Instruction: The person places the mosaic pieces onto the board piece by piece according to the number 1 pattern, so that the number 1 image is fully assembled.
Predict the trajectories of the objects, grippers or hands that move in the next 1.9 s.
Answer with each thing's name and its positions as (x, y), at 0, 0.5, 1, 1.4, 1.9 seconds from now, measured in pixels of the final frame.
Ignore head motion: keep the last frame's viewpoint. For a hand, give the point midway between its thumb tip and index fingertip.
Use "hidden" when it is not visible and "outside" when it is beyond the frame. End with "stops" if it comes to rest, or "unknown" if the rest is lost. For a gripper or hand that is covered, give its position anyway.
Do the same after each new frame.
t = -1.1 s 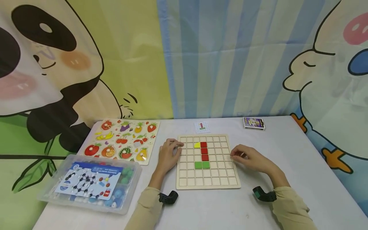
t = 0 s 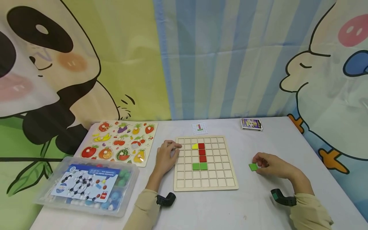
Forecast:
green square mosaic tile: (253, 167) (245, 161) (232, 162) (222, 163) (214, 165)
right hand: (254, 169) (246, 164) (233, 164) (223, 165) (214, 166)

